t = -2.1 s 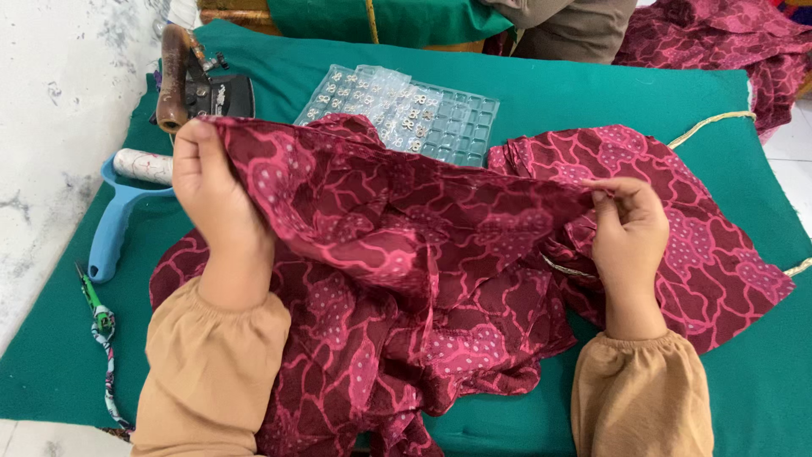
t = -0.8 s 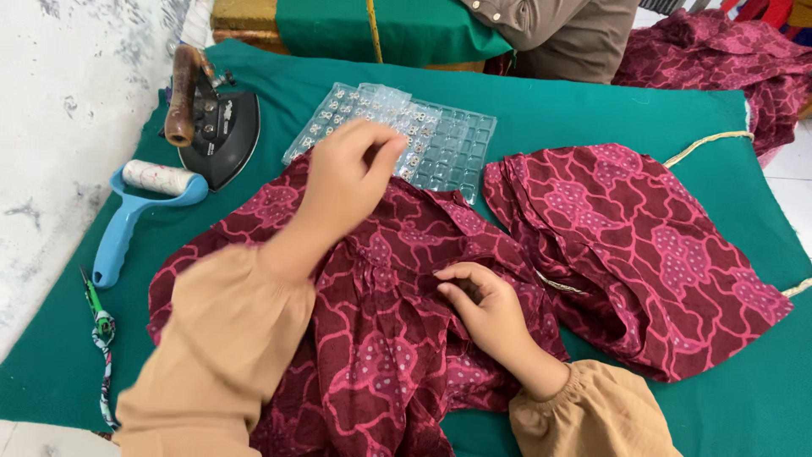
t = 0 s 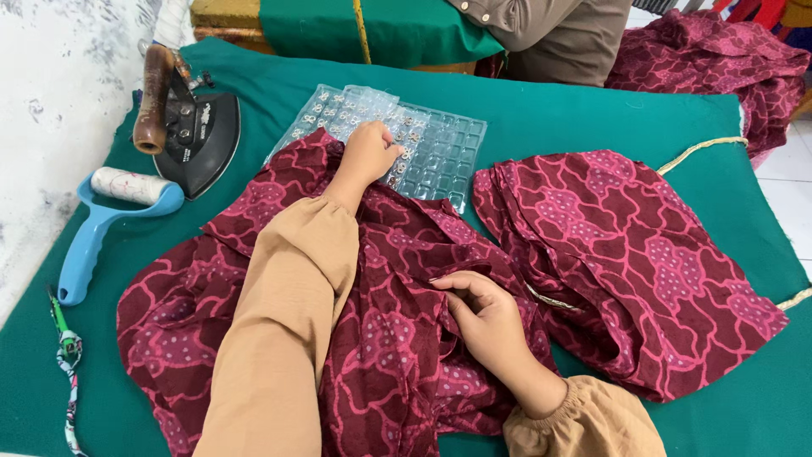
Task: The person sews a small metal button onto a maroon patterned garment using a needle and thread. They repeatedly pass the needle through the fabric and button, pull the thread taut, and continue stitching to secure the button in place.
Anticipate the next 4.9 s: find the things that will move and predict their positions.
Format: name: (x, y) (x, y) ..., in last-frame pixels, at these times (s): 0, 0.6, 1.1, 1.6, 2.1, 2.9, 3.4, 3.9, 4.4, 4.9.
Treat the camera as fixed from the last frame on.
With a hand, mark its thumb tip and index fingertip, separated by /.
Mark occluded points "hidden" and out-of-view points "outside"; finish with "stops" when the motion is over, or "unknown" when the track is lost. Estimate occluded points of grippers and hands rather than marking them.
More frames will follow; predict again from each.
maroon patterned garment: (362, 305) (365, 304) (356, 310) (353, 323) stops
small metal button: hidden hidden hidden (482, 278) (486, 275) (472, 281) (464, 292) (456, 302) (481, 288) (481, 284)
left hand: (421, 138)/(403, 128) (421, 143)/(412, 137) (463, 225)/(455, 217) (470, 275)/(471, 263) (477, 278)/(467, 267) (463, 281)/(454, 273) (469, 286)/(461, 274) (476, 271)/(481, 249) (475, 300)/(468, 269) (474, 291)/(463, 270)
right hand: (447, 297)/(437, 285) (456, 288)/(453, 276) (486, 273)/(490, 258) (495, 282)/(501, 266) (501, 284)/(511, 269) (488, 295)/(508, 264) (473, 304)/(500, 278) (467, 308)/(486, 279) (491, 298)/(509, 270) (486, 293)/(493, 266)

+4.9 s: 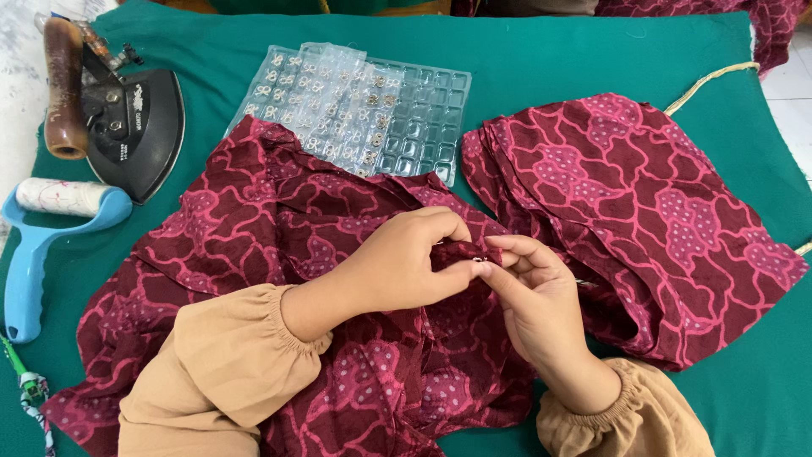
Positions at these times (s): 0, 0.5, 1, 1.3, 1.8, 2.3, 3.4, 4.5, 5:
maroon patterned garment: (349, 324) (350, 325) (350, 326) (350, 326) (350, 328) (351, 328) (351, 327) (344, 308) (344, 308)
left hand: (474, 272)/(459, 249) (470, 268)/(453, 256) (467, 268)/(452, 255) (468, 266)/(454, 246) (467, 268)/(453, 245) (468, 271)/(456, 253) (463, 264)/(451, 249) (440, 240)/(454, 233) (448, 243)/(455, 246)
right hand: (486, 269)/(491, 238) (496, 257)/(494, 246) (496, 252)/(483, 242) (512, 246)/(490, 234) (482, 273)/(487, 239) (483, 270)/(484, 241) (489, 265)/(485, 237) (475, 281)/(475, 262) (475, 278)/(475, 259)

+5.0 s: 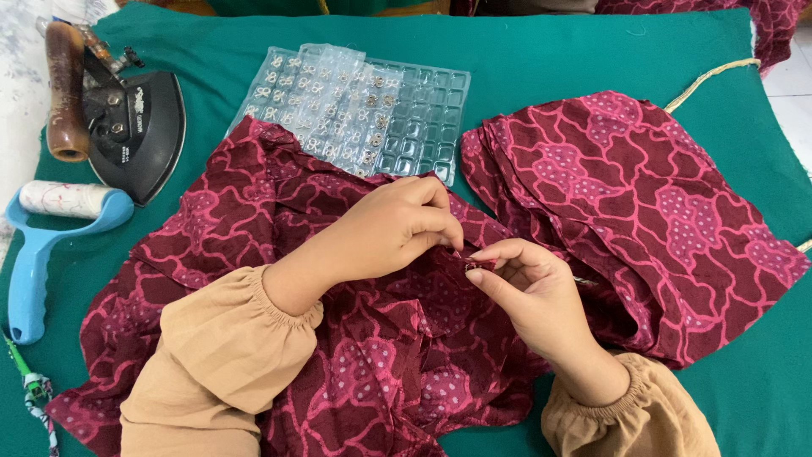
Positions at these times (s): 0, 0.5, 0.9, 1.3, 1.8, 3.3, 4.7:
sewing needle with thread: (458, 253) (462, 258) (458, 249) (456, 243) (454, 235) (451, 255) (451, 258)
left hand: (448, 243)/(455, 245) (447, 246)/(459, 250) (448, 236)/(470, 223) (449, 241)/(465, 234) (444, 220)/(457, 216) (447, 246)/(448, 218) (445, 250)/(445, 228)

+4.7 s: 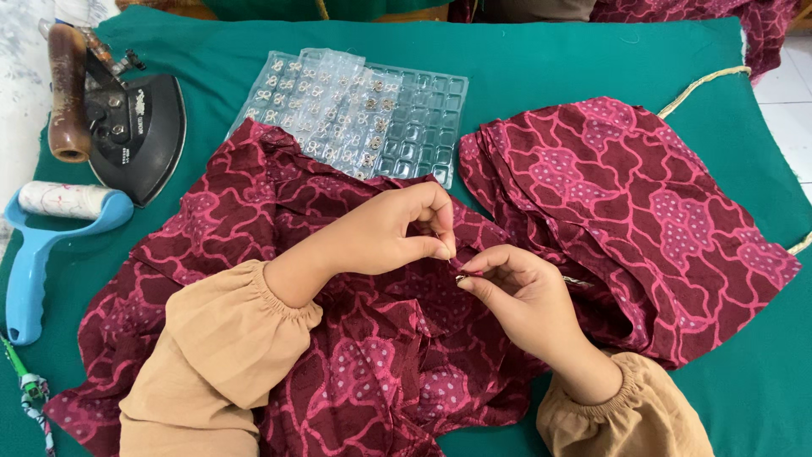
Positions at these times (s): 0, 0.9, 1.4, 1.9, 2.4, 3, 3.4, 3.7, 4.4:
small metal button: (462, 278) (469, 272) (479, 262) (480, 256) (474, 247) (479, 240) (486, 243) (485, 246) (482, 249)
sewing needle with thread: (449, 260) (460, 257) (466, 238) (487, 268) (493, 323) (425, 327) (457, 274) (470, 251) (469, 252)
left hand: (443, 252)/(443, 230) (452, 242)/(452, 222) (460, 223)/(466, 218) (472, 241)/(477, 233) (480, 304)/(490, 302) (388, 283)/(390, 273) (460, 284)/(465, 274) (458, 262)/(449, 259) (453, 267)/(449, 260)
right hand: (468, 283)/(466, 270) (477, 278)/(478, 264) (485, 266)/(489, 253) (484, 264)/(496, 243) (478, 254)/(488, 233) (483, 249)/(494, 221) (489, 250)/(496, 221) (489, 254)/(490, 237) (485, 257)/(486, 240)

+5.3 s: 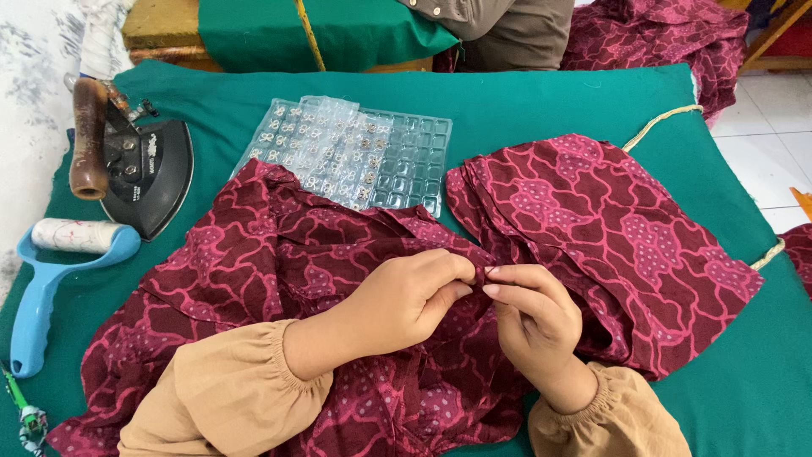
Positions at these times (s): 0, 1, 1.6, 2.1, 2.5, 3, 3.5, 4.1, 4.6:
maroon patterned garment: (330, 311) (335, 303) (335, 304) (335, 305) (334, 306) (347, 331) (338, 327) (330, 322) (332, 330)
small metal button: hidden hidden hidden hidden hidden hidden (463, 295) (464, 298) (459, 316)
sewing needle with thread: (485, 274) (485, 281) (479, 280) (477, 280) (443, 249) (398, 207) (262, 106) hidden hidden
left hand: (463, 291)/(470, 279) (460, 292)/(470, 281) (462, 294)/(466, 283) (460, 291)/(464, 280) (452, 285)/(462, 261) (381, 182)/(386, 187) (247, 112)/(254, 122) (110, 75)/(124, 88) (198, 75)/(201, 84)
right hand: (493, 286)/(495, 285) (487, 291)/(493, 294) (483, 291)/(489, 292) (480, 290)/(486, 291) (478, 286)/(476, 283) (465, 297)/(457, 295) (457, 313)/(456, 304) (458, 330)/(471, 326) (463, 324)/(479, 286)

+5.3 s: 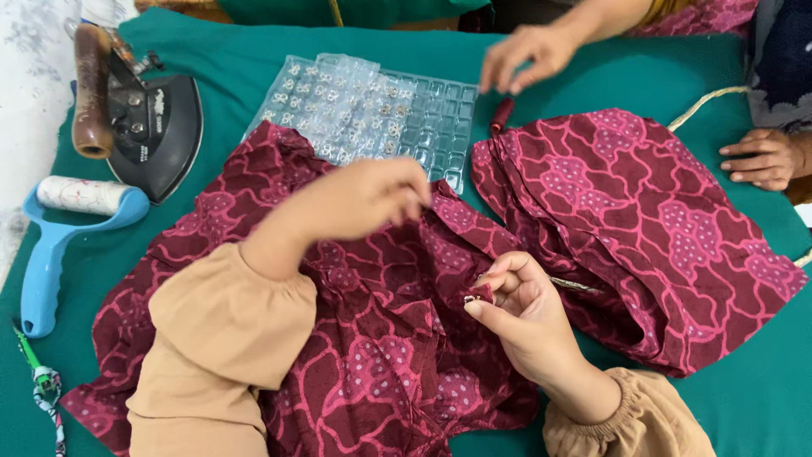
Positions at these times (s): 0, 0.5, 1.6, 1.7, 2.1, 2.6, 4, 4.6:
maroon patterned garment: (349, 305) (346, 308) (348, 307) (348, 307) (349, 307) (355, 322) (355, 335) (355, 337)
small metal button: (471, 300) (472, 299) (473, 297) (473, 297) (475, 288) hidden (487, 253) (489, 255)
sewing needle with thread: hidden (462, 276) hidden hidden hidden hidden hidden (478, 265)
left hand: (399, 204)/(421, 204) (452, 267)/(460, 269) (454, 273)/(464, 277) (453, 273)/(463, 277) (459, 272)/(473, 269) (483, 283)/(486, 275) (474, 281)/(472, 270) (472, 282)/(473, 271)
right hand: (473, 309)/(492, 277) (473, 308)/(494, 275) (475, 305)/(495, 272) (475, 305)/(495, 272) (480, 297)/(501, 267) (490, 279)/(511, 256) (490, 260)/(518, 234) (491, 265)/(522, 241)

